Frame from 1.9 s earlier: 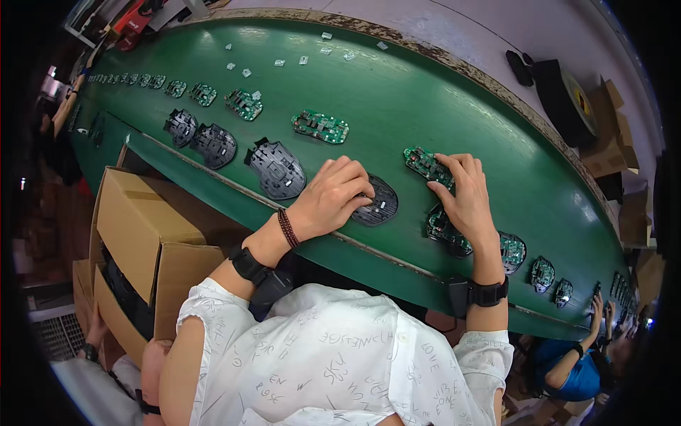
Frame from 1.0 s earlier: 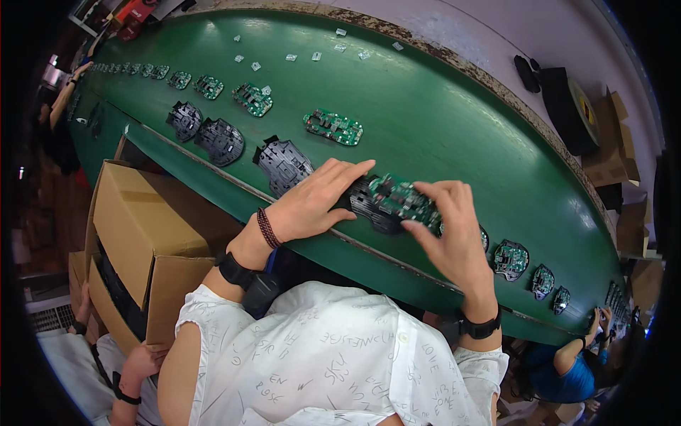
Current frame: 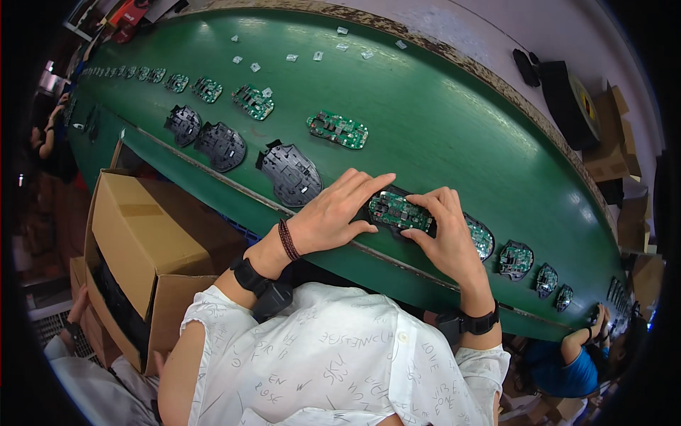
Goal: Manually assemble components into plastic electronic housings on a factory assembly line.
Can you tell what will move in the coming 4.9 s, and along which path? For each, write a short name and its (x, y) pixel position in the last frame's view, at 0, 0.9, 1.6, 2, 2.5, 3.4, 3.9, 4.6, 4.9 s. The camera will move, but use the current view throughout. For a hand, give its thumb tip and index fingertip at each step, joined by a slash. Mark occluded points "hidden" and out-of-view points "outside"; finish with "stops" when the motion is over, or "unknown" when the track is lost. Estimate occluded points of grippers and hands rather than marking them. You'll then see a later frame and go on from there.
green circuit board: (402, 212) (409, 215) (405, 225) (400, 212) (400, 213) (394, 214) (406, 207) stops
black plastic mouse housing: (400, 214) (414, 220) (408, 221) (402, 216) (402, 217) (395, 217) (407, 209) stops
black plastic mouse housing: (291, 174) (291, 174) (291, 174) (291, 174) (291, 174) (291, 174) (295, 178) (335, 194) (338, 191)
small clear plastic lens: (401, 45) (401, 45) (401, 45) (401, 45) (401, 45) (423, 54) hidden hidden hidden
left hand: (369, 226)/(392, 173) (401, 227)/(415, 196) (396, 216)/(394, 202) (390, 199)/(390, 181) (368, 52)/(361, 43) (416, 49)/(415, 45) (281, 159)/(282, 152) (331, 193)/(331, 186) (330, 194)/(330, 186)
right hand: (410, 232)/(413, 198) (413, 245)/(432, 188) (408, 235)/(425, 202) (397, 238)/(430, 183) (405, 241)/(433, 192) (391, 218)/(403, 185) (298, 201)/(317, 138) (339, 219)/(348, 145) (340, 211)/(349, 142)

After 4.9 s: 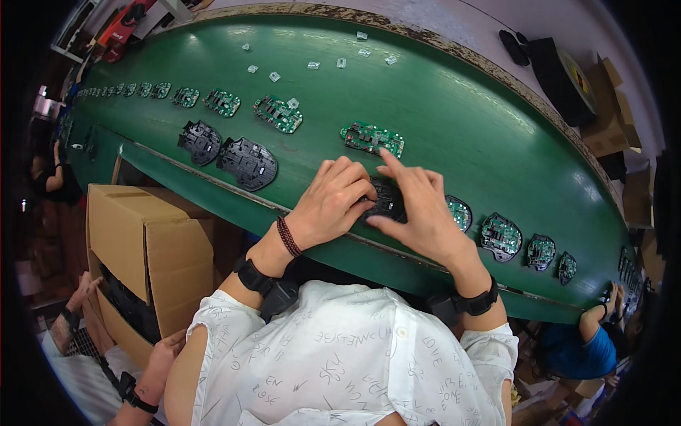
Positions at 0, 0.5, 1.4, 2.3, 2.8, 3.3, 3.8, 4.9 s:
green circuit board: (372, 140) (376, 138) (363, 196) (366, 197) (372, 197) (371, 194) (370, 195) (362, 206)
black plastic mouse housing: (379, 201) (368, 200) (366, 200) (371, 200) (376, 202) (375, 198) (373, 199) (364, 200)
left hand: (366, 203)/(367, 196) (342, 206)/(344, 162) (336, 217)/(343, 153) (361, 217)/(375, 174) (362, 213)/(377, 180) (363, 212)/(380, 178) (369, 213)/(382, 178) (356, 195)/(355, 179)
right hand: (379, 220)/(386, 152) (386, 155)/(396, 119) (384, 217)/(385, 179) (379, 217)/(388, 165) (379, 227)/(390, 169) (380, 208)/(386, 164) (386, 211)/(394, 160) (372, 215)/(389, 169)

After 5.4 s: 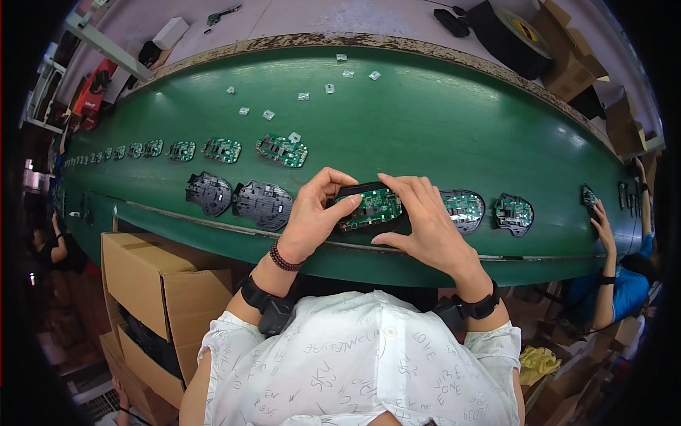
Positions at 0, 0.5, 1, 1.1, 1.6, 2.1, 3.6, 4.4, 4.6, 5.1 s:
green circuit board: (370, 208) (369, 204) (377, 204) (374, 204) (356, 200) stops
black plastic mouse housing: (372, 210) (372, 208) (382, 207) (378, 206) (360, 202) stops
green circuit board: (282, 150) (282, 150) (282, 150) (282, 150) (282, 150) (282, 150) (290, 148) (282, 205) stops
black plastic mouse housing: (263, 204) (263, 204) (263, 204) (263, 204) (263, 204) (269, 210) (293, 209) (281, 207) (282, 207) (289, 207)
left hand: (358, 198)/(354, 184) (335, 175)/(331, 164) (333, 111)/(321, 108) (337, 102)/(325, 100) (317, 110)/(314, 105) (266, 194)/(262, 189) (293, 196)/(289, 190) (278, 233)/(265, 180) (277, 232)/(266, 182) (299, 221)/(297, 184)
right hand: (380, 239)/(385, 174) (385, 235)/(392, 177) (399, 233)/(406, 175) (398, 231)/(403, 173) (334, 219)/(327, 172) (292, 231)/(282, 167) (306, 166)/(310, 130) (319, 222)/(306, 189) (319, 222)/(306, 189) (319, 223)/(298, 176)

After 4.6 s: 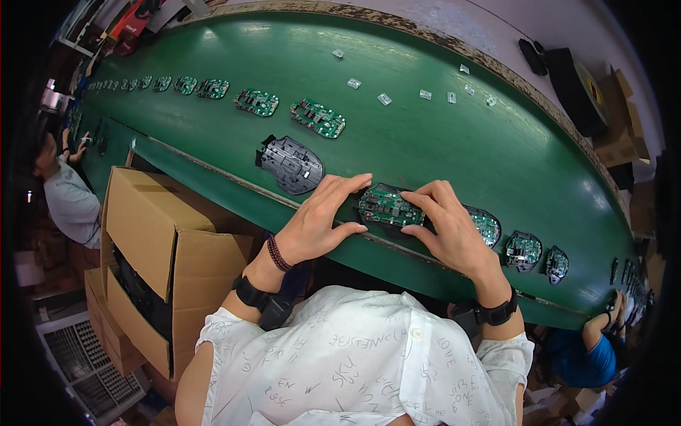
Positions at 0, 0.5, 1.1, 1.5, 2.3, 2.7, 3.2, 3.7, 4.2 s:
green circuit board: (392, 208) (394, 210) (396, 212) (397, 211) (386, 221) (382, 205) (380, 200) hidden hidden
black plastic mouse housing: (392, 210) (398, 212) (404, 216) (404, 214) (390, 217) (387, 210) (386, 203) (410, 195) (392, 208)
left hand: (359, 228)/(370, 173) (389, 224)/(402, 186) (392, 223)/(406, 192) (396, 222)/(402, 198) (381, 206)/(379, 195) (375, 190)/(375, 178) (387, 142)/(387, 121) (387, 200)/(397, 187) (370, 216)/(381, 213)
right hand: (411, 230)/(410, 194) (410, 231)/(407, 178) (409, 242)/(415, 181) (410, 239)/(421, 178) (399, 214)/(402, 203) (417, 197)/(407, 185) (412, 199)/(416, 180) (429, 217)/(437, 206) (418, 239)/(405, 221)

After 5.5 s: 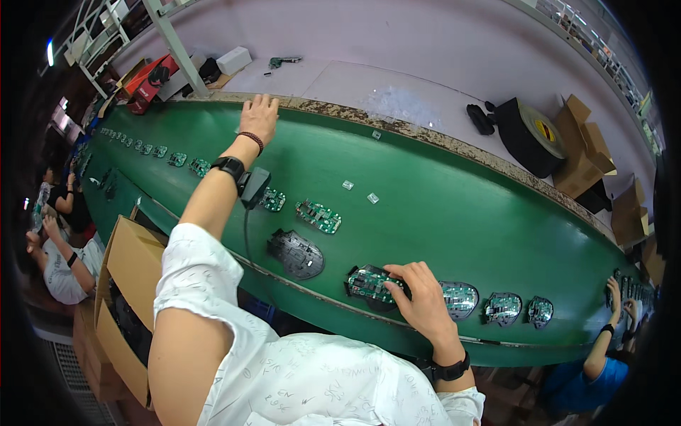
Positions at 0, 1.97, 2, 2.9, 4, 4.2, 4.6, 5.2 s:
green circuit board: (318, 216) (318, 216) (318, 216) (318, 216) (298, 258) (298, 259) (302, 259) (310, 261)
black plastic mouse housing: (296, 253) (295, 255) (294, 257) (319, 267) (297, 259) (296, 259) (299, 259) (311, 262)
left hand: (270, 110)/(272, 99) (367, 205)/(365, 201) (360, 207)/(358, 202) (323, 272)/(325, 265) (298, 283)/(305, 239) (300, 283)/(305, 239) (299, 283)/(304, 242) (324, 279)/(333, 256)
right hand: (390, 284)/(391, 268) (312, 281)/(327, 233) (311, 281)/(327, 231) (333, 293)/(340, 236) (341, 286)/(338, 255) (339, 285)/(337, 256) (340, 283)/(336, 255) (341, 288)/(338, 240)

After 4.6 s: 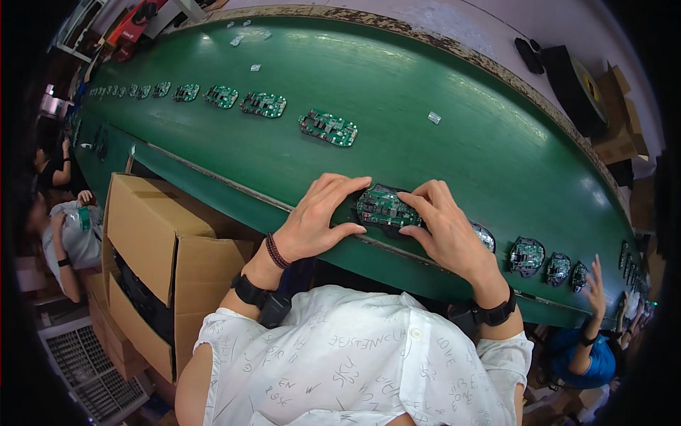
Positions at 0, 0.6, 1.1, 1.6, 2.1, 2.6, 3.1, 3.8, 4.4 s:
green circuit board: (390, 209) (400, 211) (404, 208) (402, 211) (402, 219) (397, 214) (395, 210) (388, 220) (380, 232)
black plastic mouse housing: (390, 211) (400, 215) (401, 213) (402, 216) (397, 216) (395, 210) (389, 209) (391, 226) (378, 220)
left hand: (358, 227)/(367, 178) (388, 222)/(401, 195) (388, 222)/(404, 194) (395, 225)/(404, 198) (387, 208)/(387, 188) (386, 197)/(384, 184) (381, 192)/(381, 178) (364, 234)/(373, 241) (363, 227)/(364, 216)
right hand: (409, 228)/(406, 194) (410, 233)/(413, 177) (405, 214)/(409, 180) (410, 240)/(419, 179) (403, 244)/(420, 186) (407, 225)/(420, 184) (390, 240)/(411, 181) (405, 247)/(403, 233) (392, 237)/(397, 218)

